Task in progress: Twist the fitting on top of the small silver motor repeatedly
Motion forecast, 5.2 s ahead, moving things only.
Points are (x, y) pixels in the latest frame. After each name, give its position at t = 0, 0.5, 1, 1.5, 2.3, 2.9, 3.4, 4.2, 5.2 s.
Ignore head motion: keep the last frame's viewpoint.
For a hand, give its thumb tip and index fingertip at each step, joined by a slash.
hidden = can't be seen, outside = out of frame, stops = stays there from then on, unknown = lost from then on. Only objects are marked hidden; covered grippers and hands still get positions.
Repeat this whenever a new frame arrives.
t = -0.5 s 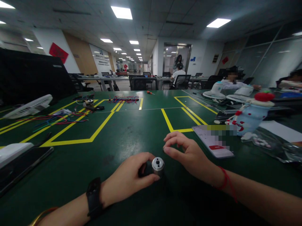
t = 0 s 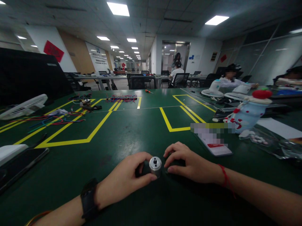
small metal ring fitting: (167, 171) (167, 171) (156, 160) (156, 162) (156, 162) (165, 174) (164, 157) (156, 160) (155, 159)
right hand: (169, 170)/(167, 168) (171, 162)/(169, 156) (159, 164)/(157, 160) (172, 138)/(167, 136) (161, 162)/(159, 156) (170, 177)/(166, 173) (167, 160)/(165, 157) (161, 164)/(155, 158) (158, 160)/(157, 158)

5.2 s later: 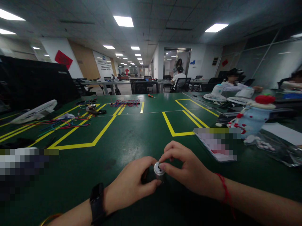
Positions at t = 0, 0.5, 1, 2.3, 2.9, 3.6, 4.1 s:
small metal ring fitting: (159, 164) (170, 176) (168, 178) (159, 166) (168, 177) (168, 177) (158, 167)
right hand: (162, 165)/(161, 163) (174, 180)/(169, 174) (173, 183)/(169, 179) (165, 165)/(161, 158) (172, 181)/(169, 179) (173, 181)/(169, 176) (163, 169)/(157, 166)

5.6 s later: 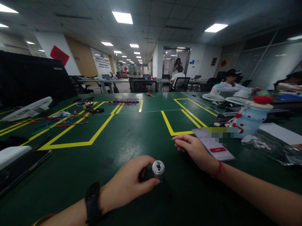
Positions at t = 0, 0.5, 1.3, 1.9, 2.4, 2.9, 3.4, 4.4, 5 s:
small metal ring fitting: (159, 166) (159, 166) (166, 174) (168, 174) (157, 163) stops
right hand: (176, 139)/(172, 139) (171, 152)/(167, 151) (171, 179)/(166, 176) (174, 154)/(171, 154) (159, 165)/(156, 163) (177, 138)/(174, 140) (167, 157)/(165, 155) (172, 172)/(166, 165) (160, 166)/(158, 164)

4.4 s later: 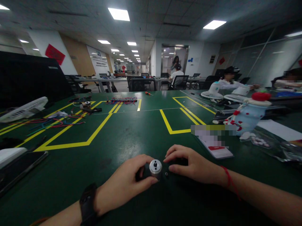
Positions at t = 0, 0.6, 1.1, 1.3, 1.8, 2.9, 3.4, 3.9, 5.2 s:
small metal ring fitting: (167, 174) (155, 163) (156, 165) (156, 165) (163, 152) (157, 159) (156, 165) stops
right hand: (170, 172)/(164, 165) (158, 166)/(155, 163) (173, 143)/(171, 144) (170, 150)/(168, 151) (165, 156)/(164, 156) (160, 162)/(158, 159) (174, 139)/(170, 140) (171, 145)/(169, 145) (175, 143)/(173, 145)

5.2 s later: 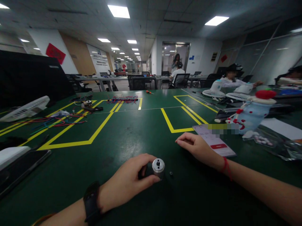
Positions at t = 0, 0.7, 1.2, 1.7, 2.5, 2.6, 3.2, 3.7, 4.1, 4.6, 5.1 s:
small metal ring fitting: (171, 173) (159, 162) (159, 164) (159, 164) (169, 173) (170, 173) (170, 172) (166, 160) (158, 164) (158, 164) (162, 155)
right hand: (177, 142)/(175, 143) (164, 162)/(158, 158) unknown

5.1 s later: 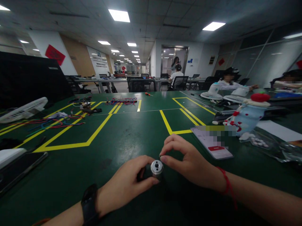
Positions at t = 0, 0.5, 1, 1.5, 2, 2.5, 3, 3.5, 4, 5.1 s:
small metal ring fitting: (160, 157) (168, 173) (168, 173) (156, 164) (157, 165) (157, 165) (168, 176) (169, 176) (158, 162) (157, 165)
right hand: (163, 160)/(163, 159) (172, 176)/(169, 173) (172, 163)/(170, 159) (159, 168)/(156, 165) (175, 139)/(172, 140) (164, 161)/(161, 156) (171, 179)/(168, 176) (175, 149)/(172, 151) (163, 163)/(160, 161) (173, 145)/(170, 148)

